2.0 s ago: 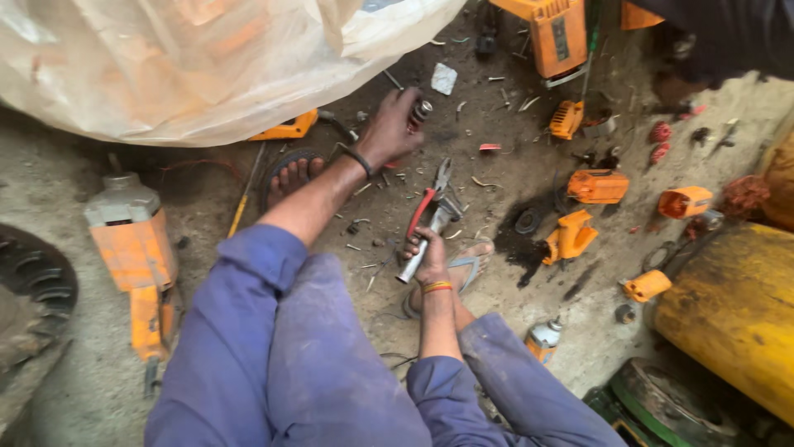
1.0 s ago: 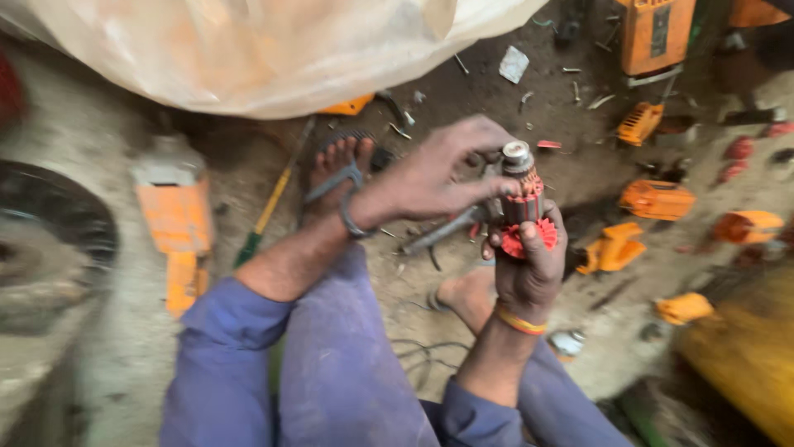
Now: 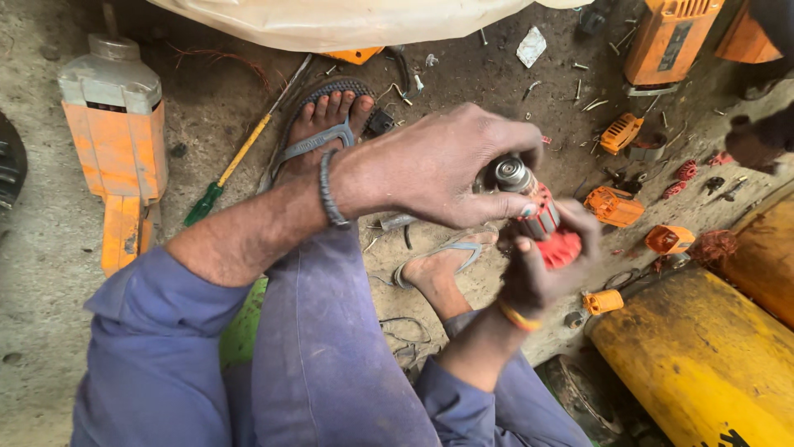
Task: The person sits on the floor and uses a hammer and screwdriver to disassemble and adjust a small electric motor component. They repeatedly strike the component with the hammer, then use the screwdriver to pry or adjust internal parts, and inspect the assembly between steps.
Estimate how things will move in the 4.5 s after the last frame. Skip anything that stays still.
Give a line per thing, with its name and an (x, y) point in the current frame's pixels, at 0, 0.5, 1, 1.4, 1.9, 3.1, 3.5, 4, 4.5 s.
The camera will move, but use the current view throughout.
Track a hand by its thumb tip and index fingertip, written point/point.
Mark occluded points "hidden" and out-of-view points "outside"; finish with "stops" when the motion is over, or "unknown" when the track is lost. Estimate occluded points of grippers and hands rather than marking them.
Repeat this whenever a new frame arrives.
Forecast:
small motor armature with red core and steel shaft: (531, 205) (454, 104) (445, 88) (452, 72) (463, 93) hidden hidden hidden hidden
metal hammer: (403, 221) (424, 214) (457, 212) (464, 152) (460, 165) (502, 203) (471, 173) (468, 164) (474, 175)
red plastic rotor fan: (557, 248) (457, 103) (449, 98) (455, 88) (464, 99) (470, 104) (468, 100) (465, 96) (463, 95)
left hand: (513, 205)/(513, 172) (460, 112)/(450, 98) (460, 66)/(442, 65) (461, 39)/(456, 47) (474, 50)/(465, 51) (480, 71)/(470, 42) (479, 79)/(469, 74) (470, 88)/(462, 76) (470, 84)/(458, 79)
right hand: (522, 240)/(561, 208) (448, 187)/(477, 202) (452, 204)/(449, 205) (444, 160)/(452, 179) (430, 182)/(435, 191) (471, 196)/(468, 202) (441, 178)/(443, 186) (444, 169)/(446, 182) (450, 181)/(449, 185)

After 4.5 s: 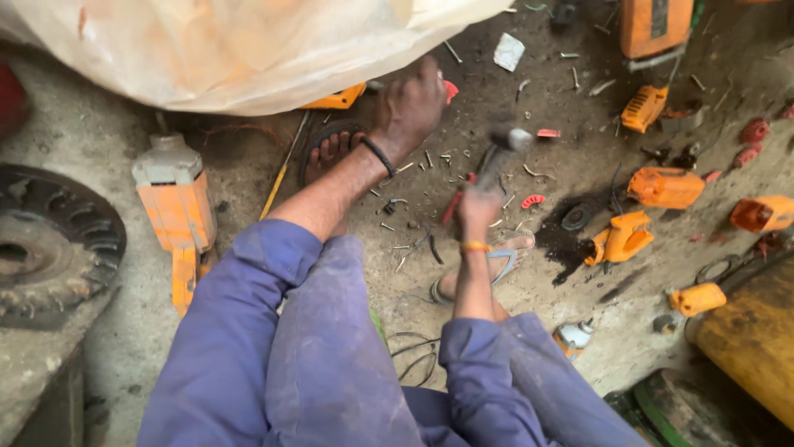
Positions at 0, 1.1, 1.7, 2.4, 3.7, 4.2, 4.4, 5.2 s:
metal hammer: (490, 169) (530, 153) (512, 175) (537, 197) (491, 134) stops
red plastic rotor fan: (449, 91) (441, 95) (441, 96) (441, 97) (529, 149) stops
left hand: (446, 76)/(433, 75) (435, 104)/(428, 101) (454, 121)/(447, 107) (446, 121)/(437, 99) (427, 136)/(434, 130) (415, 123)/(419, 134) (415, 123)/(420, 139) (440, 144)/(427, 151)
right hand: (466, 179)/(466, 184) (494, 170)/(499, 183) (483, 188)/(485, 199) (496, 174)/(498, 188) (495, 189)/(484, 176) (476, 194)/(490, 169) (475, 194)/(490, 168) (442, 200)/(474, 149)

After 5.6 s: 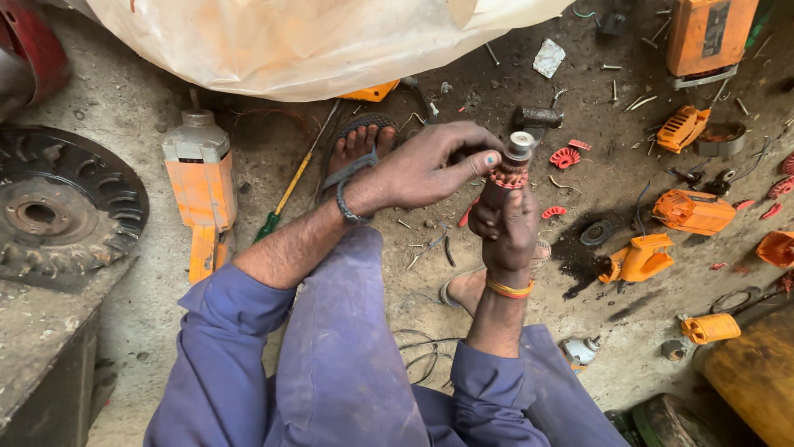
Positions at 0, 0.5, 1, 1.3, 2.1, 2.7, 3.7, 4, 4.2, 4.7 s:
small motor armature with red core and steel shaft: (510, 178) (512, 173) (449, 114) (457, 97) (467, 77) (469, 72) (473, 81) (470, 78) (472, 77) (470, 68)
metal hammer: (532, 130) (532, 130) (527, 153) (529, 149) (493, 163) (473, 160) (482, 152) (484, 170) (484, 167) (493, 157)
left hand: (498, 160)/(503, 152) (500, 195)/(502, 140) (436, 131)/(435, 103) (449, 97)/(441, 83) (474, 58)/(478, 62) (460, 53)/(460, 55) (469, 48)/(475, 61) (468, 48)/(470, 56) (485, 47)/(483, 64) (464, 34)/(468, 38)
right hand: (520, 190)/(494, 180) (529, 182)/(482, 172) (503, 163)/(537, 147) (512, 155)/(538, 151) (474, 158)/(494, 143) (456, 167)/(469, 156) (460, 158)/(472, 151) (464, 177)/(479, 165) (463, 173)/(476, 166) (470, 170)/(480, 164)

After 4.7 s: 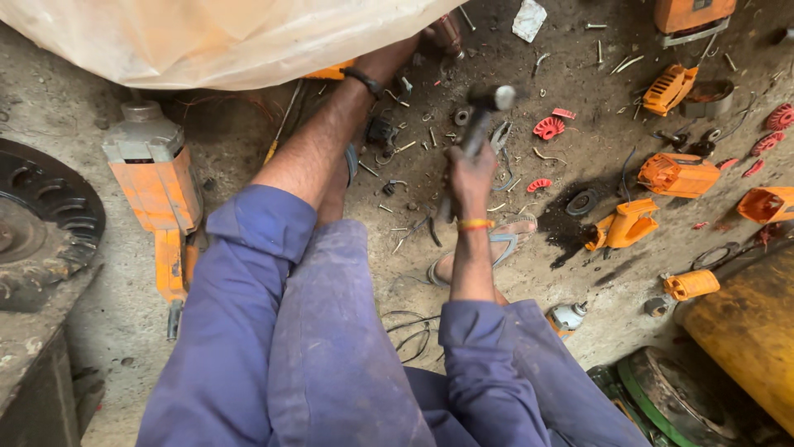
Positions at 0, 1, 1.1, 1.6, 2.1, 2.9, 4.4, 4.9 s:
small motor armature with red core and steel shaft: (444, 35) hidden hidden (570, 280) outside outside outside outside
metal hammer: (475, 133) (466, 136) (474, 166) (444, 244) stops
left hand: outside/(440, 0) (427, 5)/(427, 13) (407, 17)/(404, 29) (536, 371)/(592, 377) outside outside outside outside
right hand: (451, 149)/(461, 140) (447, 137)/(468, 136) (459, 169)/(496, 156) (590, 261)/(528, 209) outside outside outside outside

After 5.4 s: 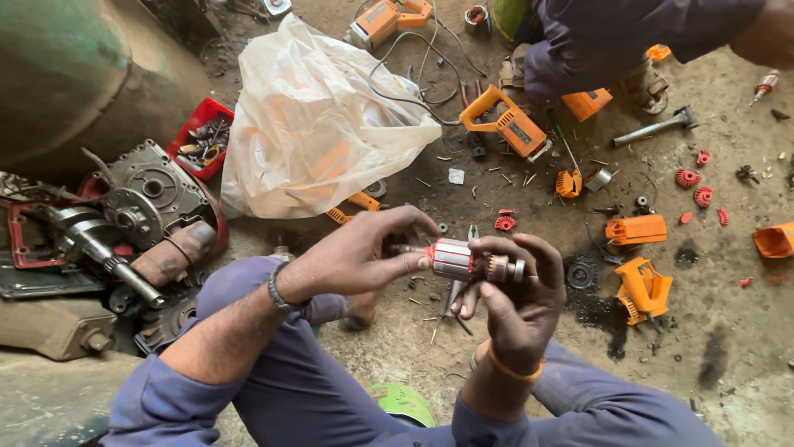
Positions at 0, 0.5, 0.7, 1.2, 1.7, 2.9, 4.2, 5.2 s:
small motor armature with red core and steel shaft: (453, 258) (449, 268) (453, 284) (458, 267) (459, 257) (427, 245) (449, 216) (459, 219)
metal hammer: (457, 293) (457, 293) (457, 293) (457, 293) (457, 293) (457, 293) (473, 230) (511, 190)
left hand: (425, 265)/(435, 238) (461, 286)/(454, 280) (451, 286)/(444, 316) (459, 277)/(456, 281) (463, 273)/(438, 273) (435, 251)/(430, 251) (432, 222)/(433, 213) (443, 228)/(439, 222)
right hand: (485, 289)/(521, 237) (493, 285)/(509, 229) (512, 297)/(504, 243) (517, 269)/(518, 234) (507, 248)/(507, 232) (500, 247)/(500, 250) (472, 246)/(472, 256) (505, 215)/(513, 213)

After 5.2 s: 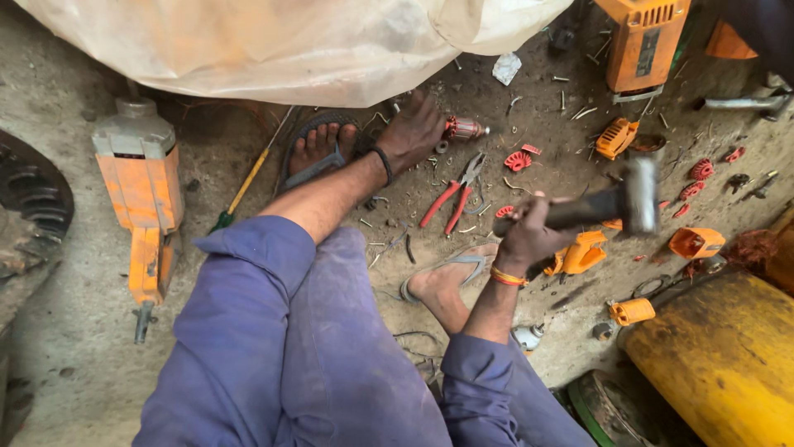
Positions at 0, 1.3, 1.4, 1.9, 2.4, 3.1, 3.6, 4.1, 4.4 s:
small motor armature with red core and steel shaft: (462, 128) (472, 127) (472, 128) (459, 148) (467, 95) (463, 139) (472, 122) stops
metal hammer: (583, 210) (553, 218) (621, 276) (481, 194) (505, 194) (488, 201) (489, 177) (460, 159) (465, 161)
left hand: (433, 130)/(431, 114) (457, 129)/(464, 110) (455, 128)/(464, 111) (447, 134)/(459, 119) (435, 103)/(438, 97) (437, 130)/(440, 118) (443, 122)/(439, 110) (435, 119)/(441, 103) (430, 117)/(432, 105)
right hand: (536, 196)/(547, 199) (508, 217)/(519, 219) (577, 240)/(586, 245) (442, 211)/(445, 214) (497, 209)/(511, 199) (475, 226)/(492, 212) (467, 184)/(463, 201) (446, 169)/(444, 186) (453, 172)/(455, 188)

